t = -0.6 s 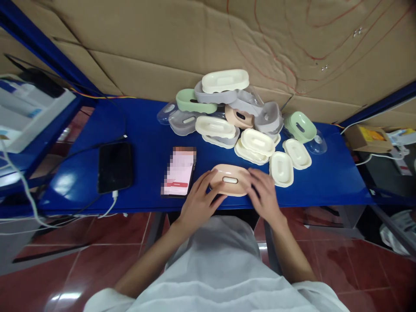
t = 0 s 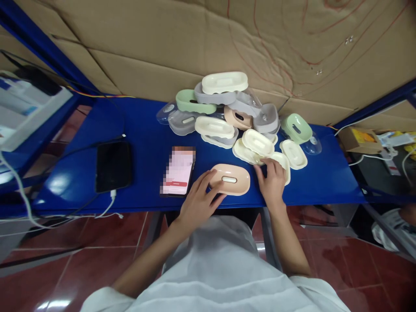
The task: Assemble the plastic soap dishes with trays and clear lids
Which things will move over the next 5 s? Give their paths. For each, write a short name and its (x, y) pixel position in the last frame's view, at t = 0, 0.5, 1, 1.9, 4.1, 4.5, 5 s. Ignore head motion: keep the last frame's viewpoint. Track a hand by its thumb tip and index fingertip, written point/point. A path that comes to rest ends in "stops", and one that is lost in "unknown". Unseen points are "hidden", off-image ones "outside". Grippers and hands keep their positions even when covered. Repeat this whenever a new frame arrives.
peach slotted soap dish: (230, 179) (230, 180) (230, 182) (219, 173) (151, 145) stops
clear lid with sticker: hidden (255, 158) (231, 179) (219, 169) (150, 140) stops
clear lid with sticker: (166, 113) (166, 113) (166, 113) (166, 113) (157, 114) (191, 160) (235, 195)
green slotted soap dish: (296, 128) (296, 128) (296, 128) (296, 128) (296, 128) (296, 128) (305, 129)
left hand: (223, 194)/(224, 184) (222, 194)/(225, 183) (222, 195)/(221, 172) (213, 186)/(209, 161) (165, 120)/(143, 103) (196, 180)/(189, 152) (228, 214)/(233, 190)
right hand: (259, 165)/(261, 159) (260, 169)/(260, 157) (241, 201)/(239, 185) (247, 197)/(257, 179) (243, 189)/(239, 183) (265, 153)/(268, 140) (302, 149)/(304, 141)

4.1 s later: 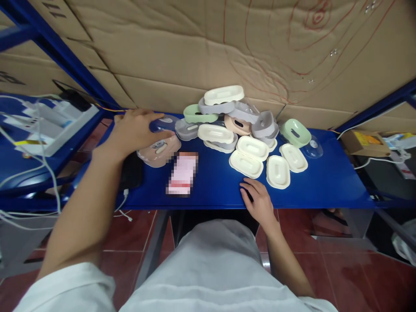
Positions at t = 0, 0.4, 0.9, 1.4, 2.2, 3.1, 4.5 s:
clear lid with sticker: (165, 123) (192, 161) (234, 195) (223, 182) (218, 187) (216, 174) (237, 179)
green slotted soap dish: (296, 133) (296, 133) (301, 132) (276, 171) (283, 172) (254, 176) (238, 181)
cream soap tray: (246, 164) (246, 164) (246, 164) (246, 164) (249, 174) (246, 183) hidden
left hand: (172, 127)/(155, 114) (196, 179)/(190, 154) (228, 214)/(231, 190) (215, 200)/(226, 183) (223, 202)/(229, 186) (223, 184)/(224, 170) (233, 196)/(241, 182)
right hand: (242, 191)/(239, 185) (263, 156)/(266, 143) (299, 152)/(301, 144) (278, 191)/(276, 179) (257, 192)/(249, 182) (251, 192)/(248, 183) (249, 196)/(251, 178)

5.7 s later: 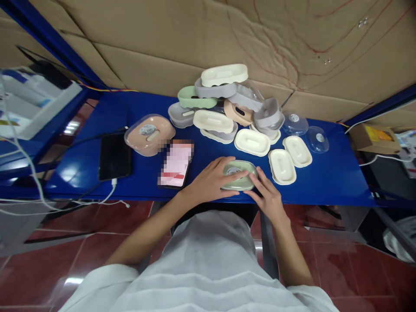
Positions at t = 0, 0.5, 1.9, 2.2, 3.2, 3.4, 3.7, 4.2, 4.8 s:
clear lid with sticker: (237, 172) (237, 171) (237, 170) (236, 172) (155, 128) (143, 122) (142, 121) (136, 118) (135, 118)
green slotted soap dish: (238, 176) (238, 174) (239, 173) (238, 174) (159, 131) (146, 127) (146, 126) (139, 124) (140, 123)
cream soap tray: (252, 142) (252, 142) (252, 142) (252, 142) (252, 142) (252, 142) (252, 142) (252, 142) (235, 170)
left hand: (237, 191)/(247, 173) (237, 190)/(244, 169) (238, 187)/(243, 166) (237, 191)/(243, 168) (173, 150)/(149, 120) (155, 141)/(132, 117) (158, 140)/(127, 113) (153, 136)/(117, 110) (228, 187)/(233, 180)
right hand: (248, 191)/(253, 173) (246, 188)/(252, 164) (246, 186)/(251, 161) (246, 188)/(250, 166) (249, 183)/(249, 165) (250, 182)/(246, 168) (250, 181)/(245, 170) (251, 174)/(247, 161) (265, 166)/(259, 154)

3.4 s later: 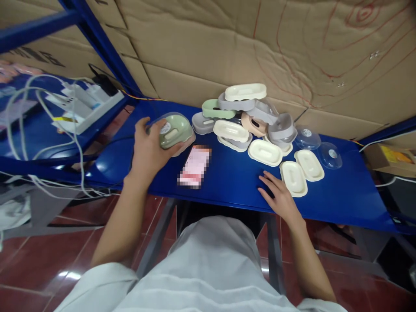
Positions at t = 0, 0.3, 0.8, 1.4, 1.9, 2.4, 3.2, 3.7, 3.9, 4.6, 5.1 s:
cream soap tray: (265, 153) (265, 153) (265, 153) (246, 177) (246, 180) (243, 186) hidden hidden hidden hidden hidden
grey slotted soap dish: (281, 127) (281, 127) (281, 127) (281, 127) (288, 123) (263, 173) (244, 184) (244, 184) (243, 184) (245, 188) (241, 186)
clear lid with sticker: hidden hidden hidden hidden hidden (267, 111) (267, 111) (269, 112) (271, 113) (250, 181) (242, 182)
left hand: (180, 144)/(165, 122) (182, 143)/(162, 119) (182, 139)/(158, 116) (240, 192)/(244, 186) (238, 194)/(243, 189) (236, 195)/(238, 190) (233, 195)/(237, 188) (232, 195)/(237, 190) (232, 195)/(237, 190) (234, 197)/(236, 173) (233, 196)/(236, 175)
right hand: (261, 190)/(258, 176) (261, 189)/(257, 178) (262, 182)/(259, 170) (277, 176)/(272, 163) (280, 132)/(289, 122) (268, 193)/(275, 179) (259, 194)/(255, 179) (270, 124)/(276, 105) (270, 122)/(272, 107) (251, 193)/(258, 169) (239, 200)/(244, 180)

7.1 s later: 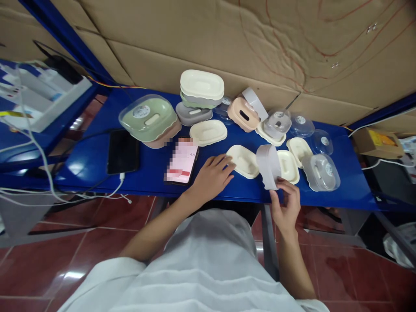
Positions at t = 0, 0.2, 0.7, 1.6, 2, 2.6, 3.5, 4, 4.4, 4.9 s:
grey slotted soap dish: (321, 173) (321, 173) (321, 173) (321, 173) (321, 173) (336, 175) (332, 172) stops
clear lid with sticker: (324, 170) (324, 170) (324, 170) (324, 170) (324, 170) (338, 171) hidden hidden hidden hidden
cream soap tray: (243, 161) (233, 180) hidden hidden hidden hidden hidden hidden hidden hidden
grey slotted soap dish: (268, 166) (253, 171) (231, 176) (232, 182) (233, 178) (234, 180) (352, 175) stops
clear lid with sticker: (279, 121) (279, 121) (279, 121) (233, 176) (235, 174) (235, 177) (358, 171) stops
cream soap tray: (288, 166) (288, 166) (288, 166) (288, 166) (288, 166) (288, 166) (288, 167) (246, 167) (231, 169) (242, 166)
cream soap tray: (299, 151) (299, 151) (299, 151) (299, 151) (299, 151) (299, 151) (299, 151) (299, 151) (290, 156) (291, 158)
left hand: (230, 174)/(234, 168) (220, 188)/(226, 185) (220, 189)/(227, 183) (221, 191)/(222, 167) (221, 190)/(224, 170) (222, 191)/(224, 173) (277, 198)/(292, 184) (238, 191)/(247, 184) (233, 190)/(237, 184) (232, 184)/(241, 174)
right hand: (271, 192)/(275, 186) (262, 193)/(261, 182) (254, 174)/(252, 163) (241, 201)/(236, 182) (239, 194)/(234, 173) (327, 175)/(344, 169) (338, 177)/(371, 175) (310, 164)/(321, 154) (286, 163)/(288, 156) (274, 146)/(270, 139)

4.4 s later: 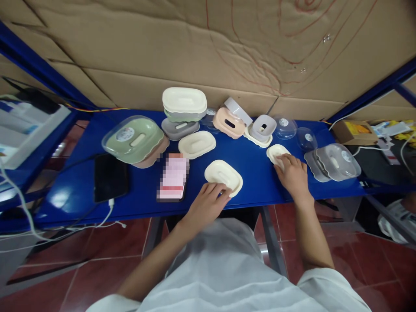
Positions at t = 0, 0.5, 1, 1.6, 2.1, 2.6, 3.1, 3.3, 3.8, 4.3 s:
cream soap tray: (224, 178) (234, 173) (228, 185) hidden hidden hidden hidden hidden hidden hidden
grey slotted soap dish: (263, 127) (259, 133) (235, 168) (228, 181) (227, 184) (227, 187) (230, 186) (231, 187) (230, 181) (301, 125)
clear lid with sticker: (285, 127) (285, 127) (285, 127) (285, 127) (281, 128) (228, 182) (230, 183) (231, 183) (229, 177) (300, 120)
clear lid with sticker: hidden hidden hidden hidden hidden (282, 126) (282, 126) (283, 128) (263, 125) (263, 125)
clear lid with sticker: (307, 139) (307, 139) (307, 139) (307, 139) (307, 139) (307, 139) (307, 140) (307, 140) (282, 140) (282, 140)
left hand: (229, 198)/(232, 191) (227, 192)/(235, 181) (223, 194)/(226, 178) (222, 194)/(228, 186) (222, 198)/(222, 192) (223, 199)/(224, 173) (222, 198)/(224, 173) (222, 198)/(224, 173) (226, 194)/(222, 170) (227, 194)/(232, 179)
right hand: (277, 163)/(277, 155) (262, 149)/(257, 143) (242, 189)/(237, 176) (250, 183)/(244, 169) (274, 141)/(281, 127) (232, 202)/(225, 185) (288, 124)/(298, 119) (283, 124)/(295, 123) (240, 196)/(235, 165) (293, 126)/(308, 118)

